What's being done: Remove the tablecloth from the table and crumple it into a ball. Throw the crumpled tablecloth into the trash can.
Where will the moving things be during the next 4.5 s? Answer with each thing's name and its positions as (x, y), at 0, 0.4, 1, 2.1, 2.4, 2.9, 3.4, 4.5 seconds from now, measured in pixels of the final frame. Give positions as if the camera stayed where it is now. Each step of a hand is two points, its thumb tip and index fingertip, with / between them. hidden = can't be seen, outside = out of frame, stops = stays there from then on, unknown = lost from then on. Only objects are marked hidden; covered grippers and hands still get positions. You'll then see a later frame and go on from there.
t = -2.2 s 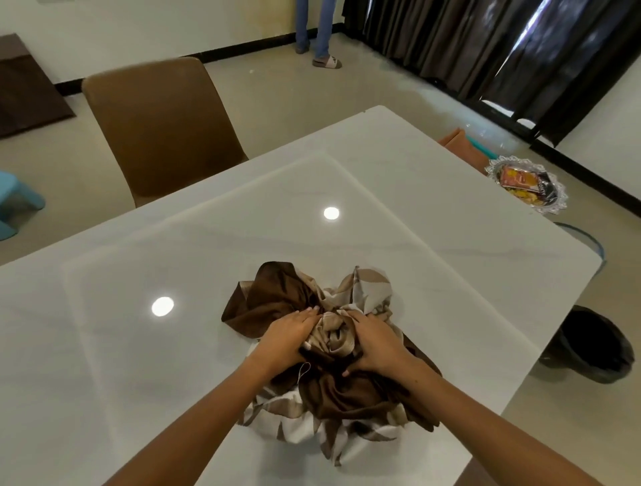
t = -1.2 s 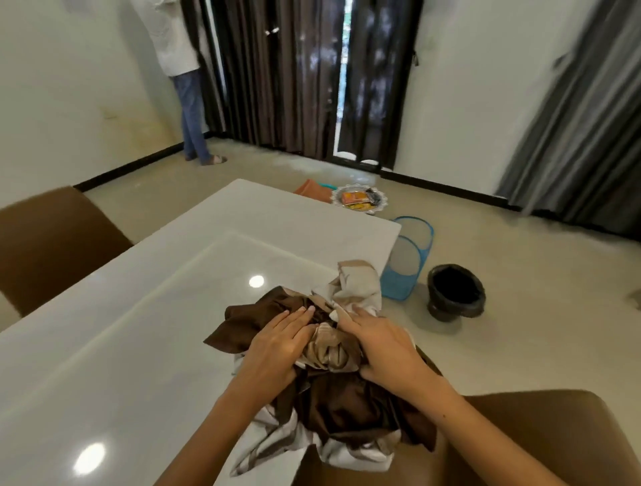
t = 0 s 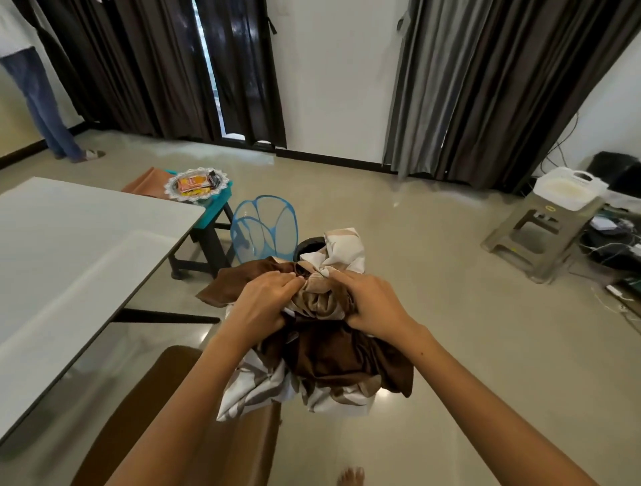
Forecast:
brown and white patterned tablecloth: (319, 326) (316, 264) (299, 210) (287, 235) (283, 244) (277, 248) (272, 250) (265, 245)
left hand: (279, 318)/(299, 283) (296, 231)/(310, 207) (281, 170)/(288, 153) (259, 203)/(262, 192) (259, 201)/(249, 200) (250, 205)/(242, 212) (250, 201)/(241, 211) (226, 134)/(224, 140)
right hand: (342, 315)/(322, 270) (341, 220)/(325, 192) (313, 157)/(299, 143) (278, 183)/(270, 179) (270, 192)/(263, 191) (262, 204)/(256, 200) (255, 208)/(249, 203) (238, 142)/(236, 142)

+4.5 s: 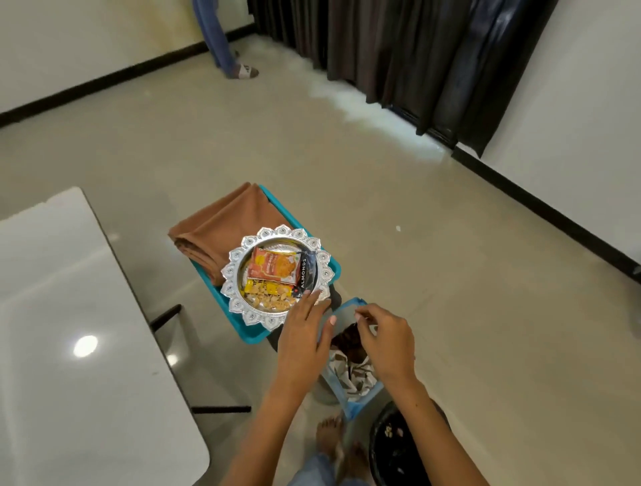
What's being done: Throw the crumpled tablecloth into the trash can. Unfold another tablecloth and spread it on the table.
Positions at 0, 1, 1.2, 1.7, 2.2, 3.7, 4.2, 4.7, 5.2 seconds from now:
plain rust-orange tablecloth: (226, 226) (226, 226) (226, 226) (226, 226) (226, 226) (219, 213) (205, 206) (118, 176) outside
left hand: (332, 313)/(329, 300) (167, 250)/(166, 239) (163, 242)/(160, 232) (178, 232)/(177, 237) (199, 231)/(190, 220) (192, 219)/(197, 207) (178, 223)/(175, 202) (78, 195)/(52, 175) outside
right hand: (358, 315)/(354, 312) (198, 233)/(198, 236) (192, 219)/(192, 221) (184, 218)/(192, 225) (224, 220)/(219, 214) (229, 232)/(222, 218) (218, 209)/(213, 202) (115, 140)/(101, 137) outside

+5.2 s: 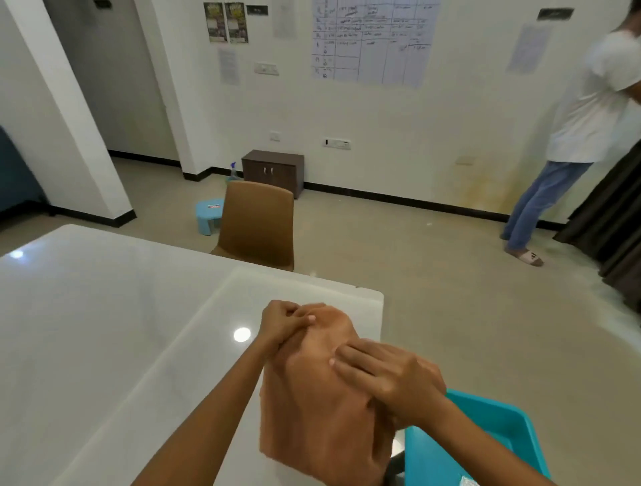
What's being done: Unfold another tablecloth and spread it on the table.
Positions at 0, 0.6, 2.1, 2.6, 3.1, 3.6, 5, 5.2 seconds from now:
plain rust-orange tablecloth: (325, 396) (216, 434) (105, 384) (129, 385) (129, 394) (118, 392) (96, 391) (87, 388)
left hand: (318, 315)/(310, 322) (182, 359)/(192, 350) (19, 272)/(10, 244) (75, 453)/(83, 408) (50, 480)/(80, 432) (46, 440)/(65, 422) outside outside
right hand: (348, 381)/(334, 365) (217, 332)/(230, 330) (171, 287)/(173, 272) (125, 442)/(157, 412) (120, 466)/(151, 443) (102, 459)/(141, 402) outside/(10, 390) (6, 415)/(11, 384)

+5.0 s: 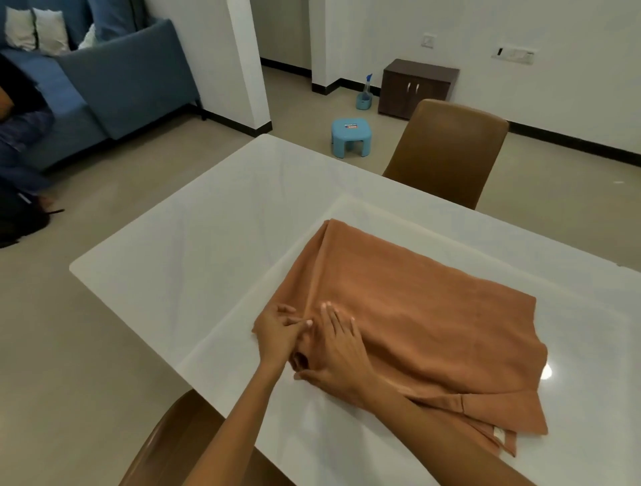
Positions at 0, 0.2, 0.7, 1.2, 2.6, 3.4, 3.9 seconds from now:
plain rust-orange tablecloth: (406, 331) (406, 328) (400, 333) (400, 332) (394, 334) (376, 323) (374, 321)
left hand: (313, 322)/(295, 314) (317, 308)/(308, 304) (294, 316)/(281, 296) (318, 338)/(286, 301) (336, 301)/(307, 268) (337, 320)/(310, 289) (353, 314)/(334, 301)
right hand: (296, 370)/(321, 305) (329, 329)/(326, 301) (399, 360)/(389, 336) (383, 326)/(381, 320) (463, 331)/(457, 316) (465, 295)/(459, 287) (442, 297)/(435, 282)

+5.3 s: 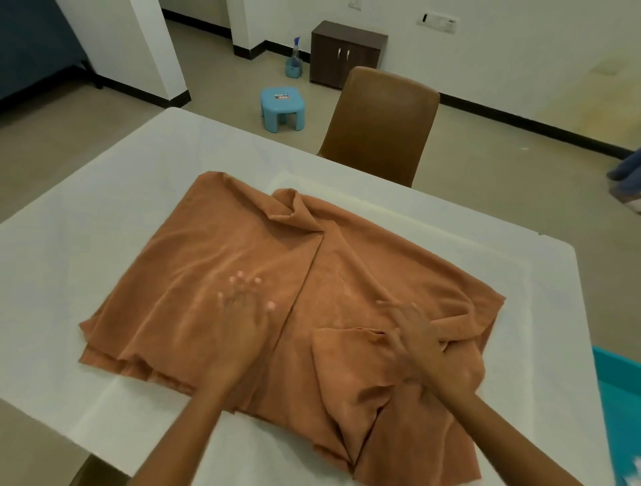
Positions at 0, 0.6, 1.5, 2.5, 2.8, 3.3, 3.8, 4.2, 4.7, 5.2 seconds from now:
plain rust-orange tablecloth: (295, 321) (313, 323) (327, 312) (264, 275) (246, 251) (261, 248) (286, 260) (313, 294) (350, 331) (420, 341)
left hand: (270, 304)/(254, 280) (322, 341)/(309, 314) (251, 314)/(220, 294) (246, 225)/(212, 222) (198, 192)/(171, 198) (306, 282)/(289, 265) (312, 275)/(291, 257) (365, 375)/(356, 344) (373, 384)/(359, 358) (457, 413)/(435, 378)
right hand: (404, 327)/(408, 322) (420, 339)/(424, 351) (320, 338)/(324, 319) (318, 269)/(325, 252) (320, 266)/(322, 249) (326, 265)/(326, 247) (376, 332)/(380, 305) (394, 381)/(399, 354) (454, 410)/(480, 383) (473, 346)/(486, 324)

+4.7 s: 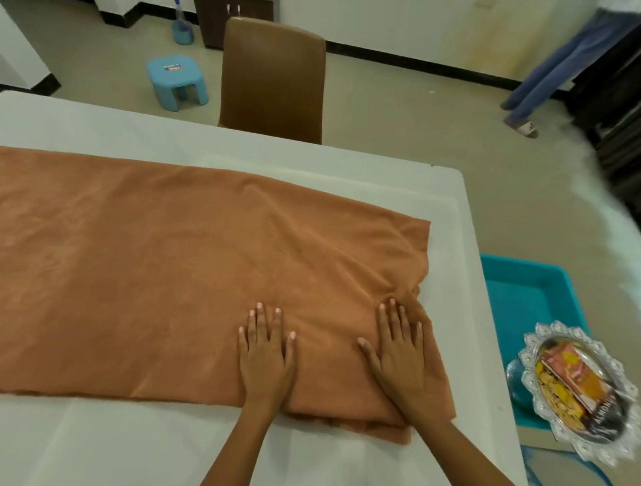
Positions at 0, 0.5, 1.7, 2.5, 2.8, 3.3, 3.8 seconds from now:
plain rust-orange tablecloth: (210, 286) (283, 278) (282, 295) (285, 272) (264, 279) (264, 279) (259, 289)
left hand: (290, 335)/(277, 316) (369, 338)/(350, 314) (366, 326)/(362, 301) (330, 157)/(317, 136) (324, 292)/(299, 271) (322, 361)/(302, 333) (349, 332)/(336, 302)
right hand: (365, 336)/(387, 307) (378, 276)/(389, 254) (408, 328)/(406, 315) (417, 174)/(411, 158) (366, 281)/(382, 245) (370, 367)/(370, 341) (343, 279)/(347, 256)

